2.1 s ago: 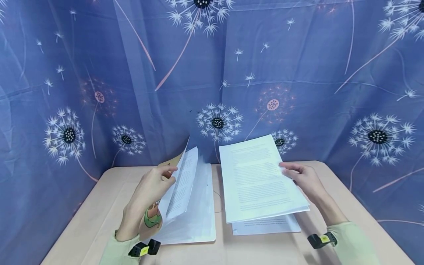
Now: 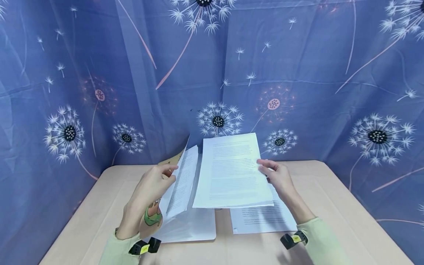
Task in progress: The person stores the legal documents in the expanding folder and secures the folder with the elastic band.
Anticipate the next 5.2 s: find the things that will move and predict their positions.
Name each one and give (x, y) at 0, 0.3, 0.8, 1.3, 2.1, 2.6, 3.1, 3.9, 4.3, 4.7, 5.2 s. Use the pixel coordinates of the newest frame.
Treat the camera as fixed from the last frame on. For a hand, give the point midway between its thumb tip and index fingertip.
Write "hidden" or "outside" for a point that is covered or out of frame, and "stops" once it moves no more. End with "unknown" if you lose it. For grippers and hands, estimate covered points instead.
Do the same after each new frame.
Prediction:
printed white document: (232, 171) (233, 170) (232, 175) (230, 177) (219, 177) (212, 178) (213, 180) (201, 182) (196, 182) (193, 184) (192, 186)
right hand: (261, 164) (262, 164) (261, 166) (259, 167) (246, 165) (241, 166) (242, 167) (228, 168) (219, 172) (211, 173) (205, 180)

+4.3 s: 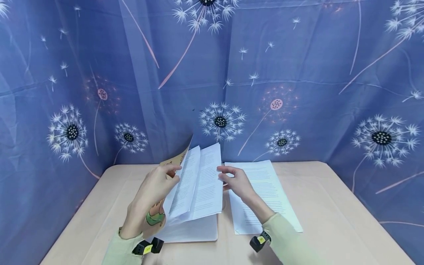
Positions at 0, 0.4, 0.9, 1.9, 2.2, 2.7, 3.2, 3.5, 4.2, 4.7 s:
right hand: (221, 172) (213, 173) (207, 180) (201, 177) (201, 178) (202, 180) (217, 179) (231, 182) (262, 183) (275, 186)

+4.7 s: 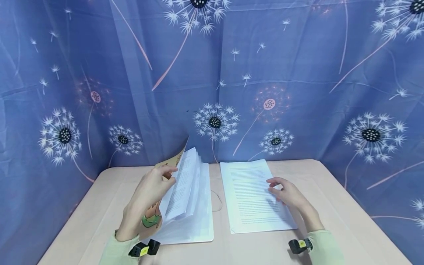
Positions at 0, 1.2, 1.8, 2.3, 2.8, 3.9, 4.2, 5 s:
printed white document: (254, 194) (254, 194) (256, 192) (257, 187) (256, 184) (256, 188) (257, 187) (253, 175)
right hand: (270, 185) (278, 191) (281, 188) (284, 186) (285, 176) (280, 179) (281, 178) (283, 168)

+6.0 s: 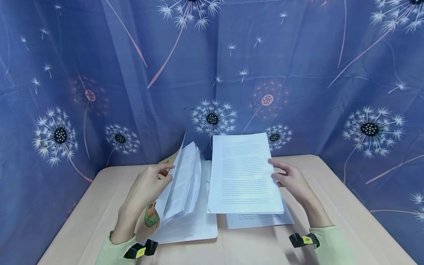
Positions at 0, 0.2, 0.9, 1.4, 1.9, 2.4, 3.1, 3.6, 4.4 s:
printed white document: (243, 173) (243, 175) (239, 177) (239, 174) (239, 170) (241, 181) (243, 191) (243, 193) (249, 179)
right hand: (272, 166) (271, 168) (268, 169) (268, 166) (269, 165) (269, 170) (266, 177) (269, 189) (277, 176)

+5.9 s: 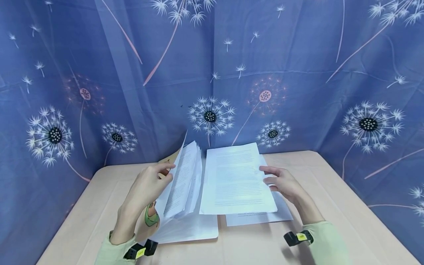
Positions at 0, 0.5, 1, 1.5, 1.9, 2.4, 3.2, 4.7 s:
printed white document: (236, 180) (227, 181) (221, 183) (219, 184) (215, 184) (207, 184) (199, 187) (194, 193)
right hand: (264, 174) (256, 175) (250, 176) (248, 176) (243, 178) (235, 176) (221, 179) (203, 185)

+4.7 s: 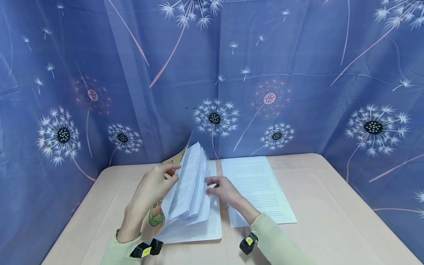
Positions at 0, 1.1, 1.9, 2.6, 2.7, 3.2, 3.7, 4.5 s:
right hand: (207, 186) (235, 186) (258, 189) (272, 186) (274, 186) (280, 188) stops

